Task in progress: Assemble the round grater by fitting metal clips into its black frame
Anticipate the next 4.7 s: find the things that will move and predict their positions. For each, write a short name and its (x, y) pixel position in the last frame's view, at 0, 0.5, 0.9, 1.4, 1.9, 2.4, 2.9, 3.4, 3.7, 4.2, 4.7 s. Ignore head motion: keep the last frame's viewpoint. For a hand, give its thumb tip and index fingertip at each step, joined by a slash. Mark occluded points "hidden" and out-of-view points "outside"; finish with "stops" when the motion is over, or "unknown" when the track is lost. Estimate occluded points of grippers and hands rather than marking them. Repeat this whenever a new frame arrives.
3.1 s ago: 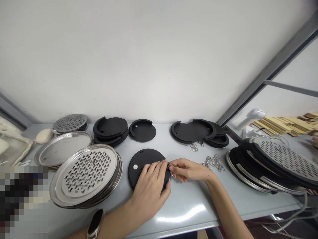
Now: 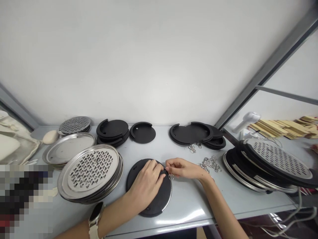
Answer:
small metal clip: (169, 173) (168, 172) (167, 171) (168, 170) (168, 171) (168, 170) (166, 166) (165, 167) (168, 169) stops

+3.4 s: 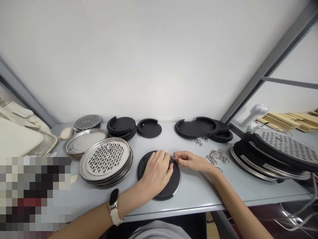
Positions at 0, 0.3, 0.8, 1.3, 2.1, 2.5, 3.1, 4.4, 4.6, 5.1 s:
left hand: (170, 163)/(171, 164) (170, 163)/(174, 161) (170, 164)/(174, 159) (173, 166)/(177, 161) (173, 166)/(180, 162) stops
right hand: (173, 159)/(183, 163) (177, 161)/(184, 166) (176, 158)/(181, 165) (176, 159)/(182, 167) (178, 162)/(178, 168) stops

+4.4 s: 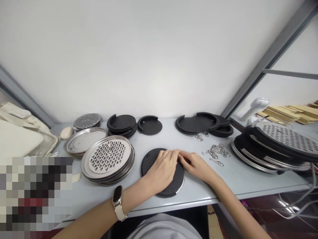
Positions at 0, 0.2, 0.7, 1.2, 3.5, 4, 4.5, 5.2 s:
right hand: (179, 156)/(177, 162) (178, 156)/(178, 162) (179, 156)/(179, 163) (179, 156)/(181, 164) (179, 157)/(185, 166) stops

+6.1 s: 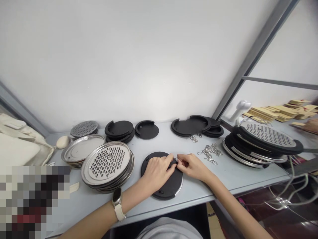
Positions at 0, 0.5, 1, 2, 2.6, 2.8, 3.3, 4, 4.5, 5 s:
right hand: (179, 163)/(185, 166) (178, 162)/(184, 166) (179, 164)/(184, 166) (177, 158)/(181, 166) (176, 158)/(181, 167) (176, 158)/(180, 168) (176, 158)/(183, 168) (177, 159)/(178, 167) (177, 160)/(180, 168) (178, 161)/(184, 169)

